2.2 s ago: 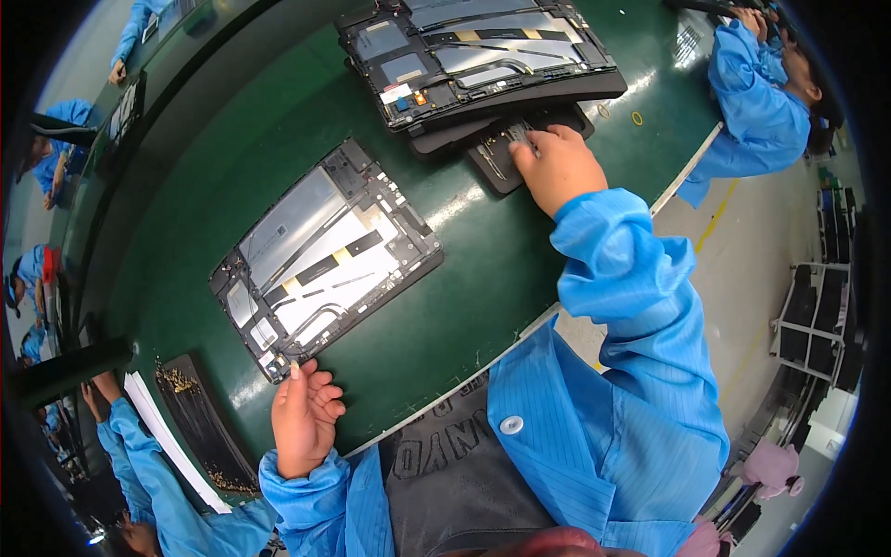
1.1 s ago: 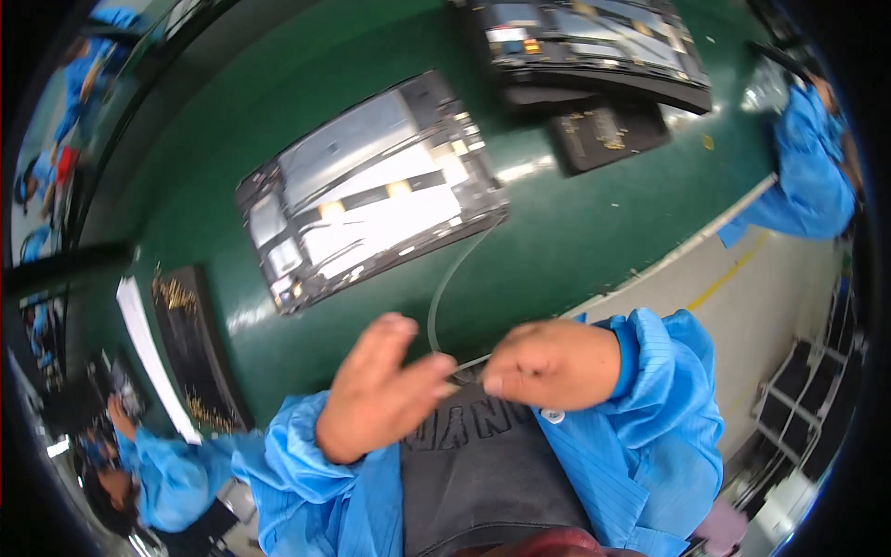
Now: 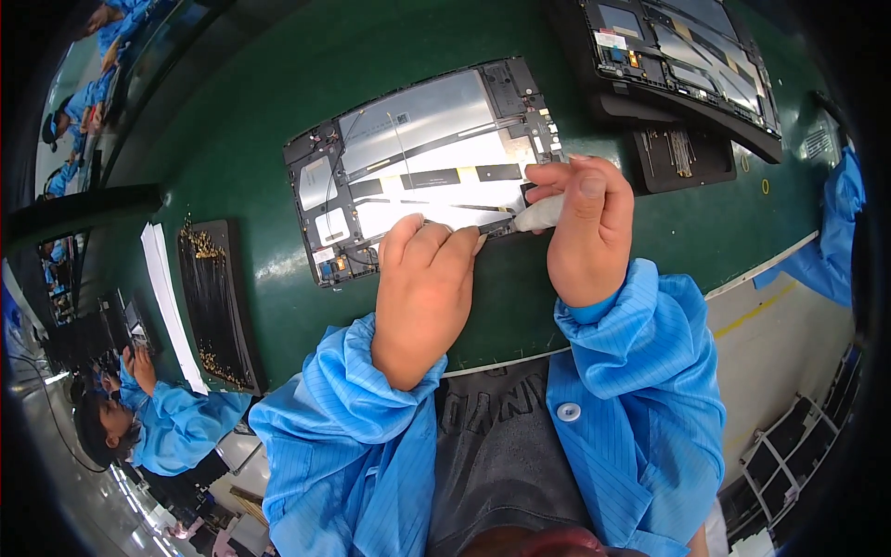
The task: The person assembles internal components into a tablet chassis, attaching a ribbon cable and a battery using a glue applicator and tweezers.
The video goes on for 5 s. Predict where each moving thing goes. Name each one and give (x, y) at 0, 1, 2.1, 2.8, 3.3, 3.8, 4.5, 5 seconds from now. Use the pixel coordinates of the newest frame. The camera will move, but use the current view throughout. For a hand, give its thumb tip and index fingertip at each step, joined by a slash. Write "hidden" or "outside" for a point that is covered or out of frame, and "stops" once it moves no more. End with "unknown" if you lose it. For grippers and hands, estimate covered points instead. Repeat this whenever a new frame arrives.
open tablet chassis on foam pad: (678, 58) (678, 58) (662, 56) (400, 190) (412, 178) stops
white pen-shaped tool: (540, 214) (606, 262) (774, 196) (629, 268) (445, 334) (408, 317) (447, 318) (381, 261)
thin black cable: hidden hidden hidden hidden (221, 282) (252, 304) (284, 324) (286, 311)
left hand: (464, 251)/(472, 234) (290, 225)/(287, 218) (594, 9)/(548, 21) (284, 263)/(280, 243) (221, 300)/(223, 301) (249, 320)/(234, 317) (371, 301)/(365, 286) (369, 287)/(365, 271)
right hand: (577, 182)/(566, 162) (599, 172)/(595, 159) (787, 123)/(783, 133) (541, 230)/(547, 201) (418, 343)/(414, 312) (349, 296)/(361, 275) (394, 272)/(402, 266) (398, 237)/(399, 196)

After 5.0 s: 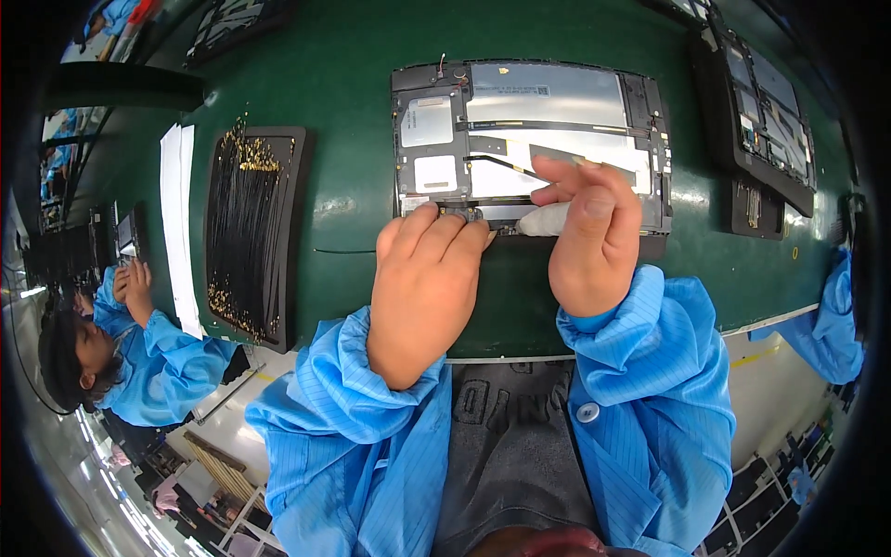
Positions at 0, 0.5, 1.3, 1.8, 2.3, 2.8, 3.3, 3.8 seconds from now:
white pen-shaped tool: (544, 220) (533, 219) (530, 215) (526, 243) (537, 189) (526, 203) hidden hidden
thin black cable: (365, 252) (365, 248) (363, 250) (365, 251) (370, 222) (449, 241) hidden hidden
left hand: (478, 246)/(482, 228) (474, 248)/(482, 225) (472, 248)/(480, 225) (469, 251)/(476, 229) (376, 224)/(385, 225) (456, 271)/(461, 259) (394, 236)/(430, 245) (425, 233)/(446, 245)
right hand: (583, 200)/(579, 160) (568, 191)/(552, 173) (557, 186)/(555, 173) (484, 215)/(496, 211) (577, 119)/(545, 120) (490, 153)/(480, 141) (654, 175)/(645, 167) (756, 206)/(750, 206)

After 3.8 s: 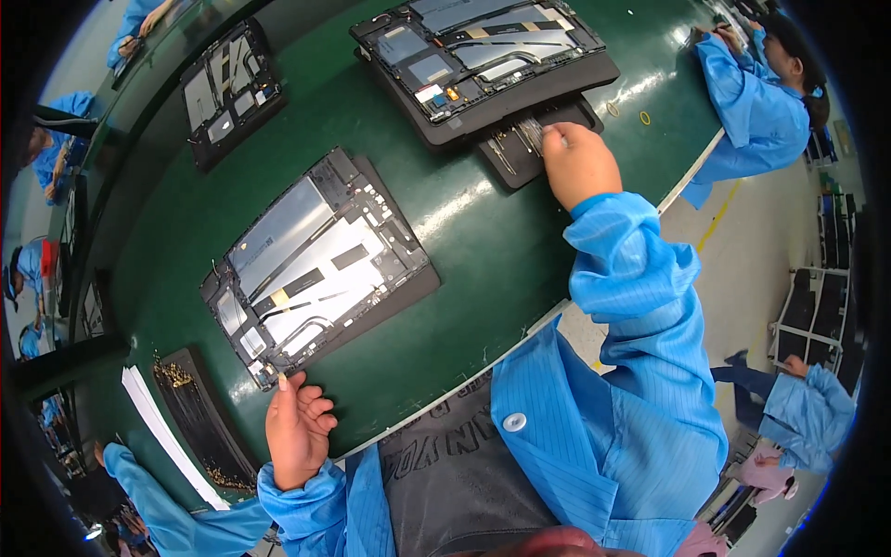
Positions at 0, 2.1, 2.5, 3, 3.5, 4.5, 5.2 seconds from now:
open tablet chassis on foam pad: (317, 267) (317, 267) (317, 267) (317, 267) (244, 209) (164, 124) (164, 124)
open tablet chassis on foam pad: (95, 306) (95, 306) (95, 306) (95, 306) (95, 306) (123, 211) (293, 310)
white pen-shaped tool: hidden (367, 291) (362, 301) (429, 262) (367, 251) (362, 317) (371, 408)
thin grey cable: (536, 136) (288, 387) (290, 390) hidden hidden hidden hidden
left hand: (278, 382)/(302, 377) (352, 331)/(347, 317) (355, 335)/(351, 319) (247, 343)/(236, 334) (181, 314)/(195, 308) (124, 241)/(129, 236) (193, 383)/(187, 381)
right hand: (544, 131)/(548, 132) (376, 261)/(373, 233) (364, 276)/(363, 261) (395, 217)/(404, 196) (293, 182)/(323, 215) (341, 291)/(335, 273) (352, 432)/(350, 412)

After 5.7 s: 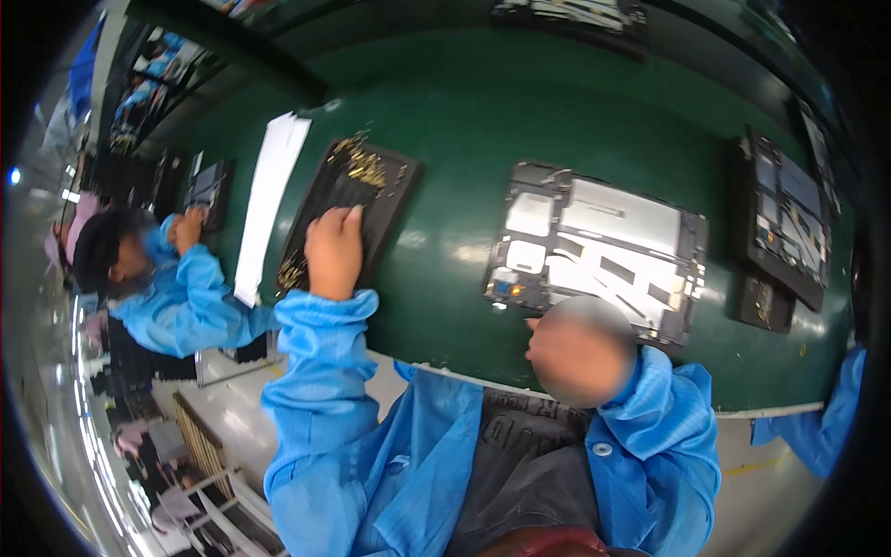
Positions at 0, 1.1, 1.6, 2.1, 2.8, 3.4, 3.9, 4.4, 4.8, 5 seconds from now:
white pen-shaped tool: hidden (598, 302) (618, 340) (600, 299) (569, 308) (607, 275) (606, 284) (593, 295) hidden hidden
thin black cable: hidden (520, 285) (455, 289) (459, 274) (463, 271) (479, 293) (514, 316) (518, 317) hidden hidden
left hand: (357, 211)/(352, 214) (497, 290)/(500, 277) (541, 311)/(550, 298) (548, 309)/(553, 298) (535, 315)/(542, 301) (491, 289)/(501, 314) (522, 339)/(526, 335) (527, 352)/(530, 347) (513, 311)/(521, 313) (512, 294)/(516, 310)
right hand: (536, 344)/(527, 329) (573, 296)/(559, 291) (620, 291)/(610, 273) (628, 280)/(628, 254) (546, 288)/(558, 284) (640, 237)/(620, 228) (642, 241)/(621, 229) (582, 249)/(573, 237) (527, 267)/(525, 265) (686, 258)/(677, 253)

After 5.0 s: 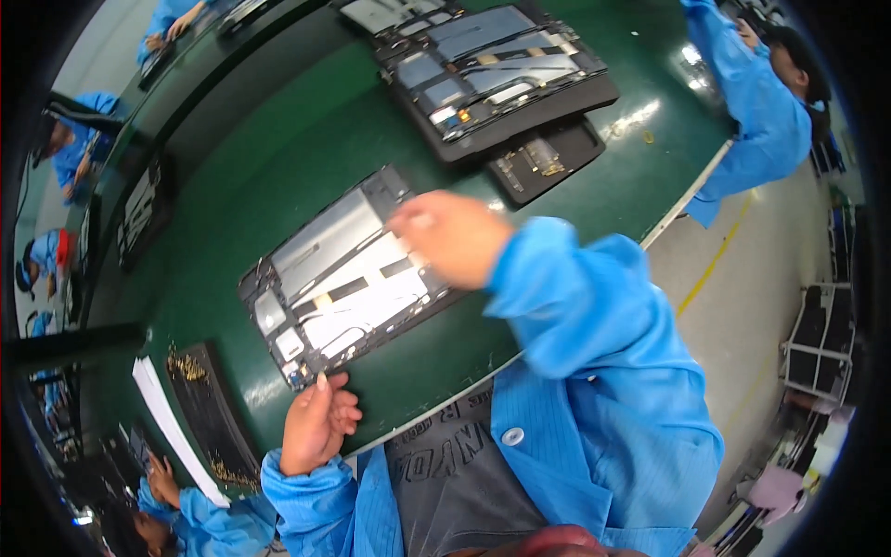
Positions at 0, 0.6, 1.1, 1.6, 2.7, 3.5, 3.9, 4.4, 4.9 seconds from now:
white pen-shaped tool: hidden hidden (465, 384) (458, 368) (458, 322) (417, 302) (413, 305) (416, 301) (418, 340)
thin grey cable: hidden (531, 159) (407, 404) (411, 397) (388, 343) (400, 323) (401, 324) hidden hidden
left hand: (318, 382)/(342, 384) (328, 378)/(351, 386) (417, 420)/(414, 391) (404, 412)/(393, 392) (378, 365)/(376, 355) (393, 340)/(389, 327) (393, 341)/(390, 328) unknown
right hand: (391, 233)/(395, 228) (548, 165)/(548, 174) (446, 412)/(456, 399) (435, 397)/(436, 396) (432, 269)/(421, 276) (436, 276)/(422, 253) (427, 281)/(419, 258) (432, 278)/(424, 255) (382, 345)/(379, 325)

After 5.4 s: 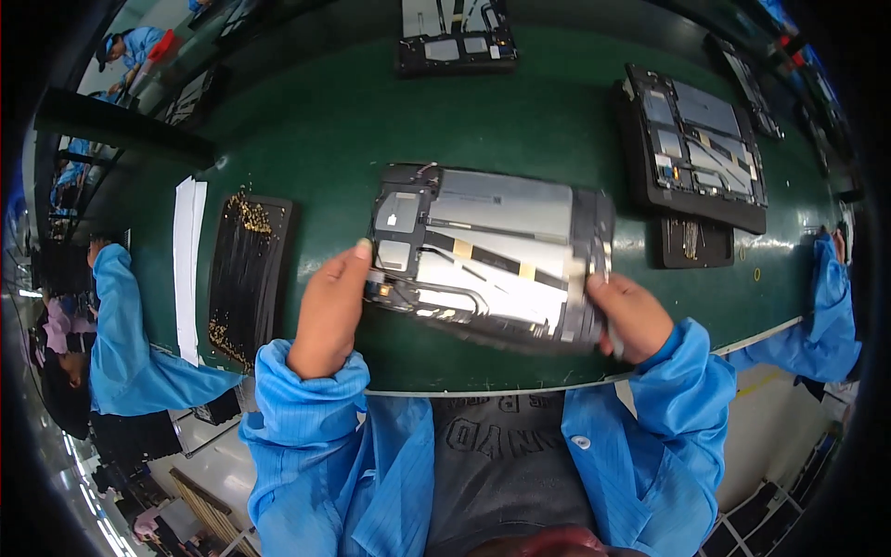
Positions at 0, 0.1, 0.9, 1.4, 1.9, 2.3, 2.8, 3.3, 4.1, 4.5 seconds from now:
open tablet chassis on foam pad: (487, 256) (470, 258) (694, 142) stops
open tablet chassis on foam pad: (454, 32) (454, 32) (454, 32) outside outside (495, 251) stops
white pen-shaped tool: (614, 334) (601, 348) (513, 327) (516, 337) (518, 337) (474, 383) (478, 357) (489, 351) (509, 375) (523, 320)
thin black cable: hidden hidden hidden hidden hidden hidden hidden (266, 226) (459, 342) (354, 315)
left hand: (356, 253)/(372, 251) (325, 240)/(344, 235) (285, 84)/(302, 103) (352, 39)/(353, 60) (358, 36)/(360, 45) (378, 209)/(382, 202) (249, 244)/(246, 244) (263, 237)/(258, 233) (436, 345)/(443, 334) (446, 324)/(450, 312)
right hand: (591, 285)/(577, 295) (578, 284)/(557, 305) (498, 271)/(484, 274) (496, 282)/(473, 289) (495, 288)/(474, 295) (452, 395)/(443, 381) (453, 372)/(447, 361) (448, 338)/(445, 332) (472, 342)/(464, 346) (543, 265)/(519, 259)

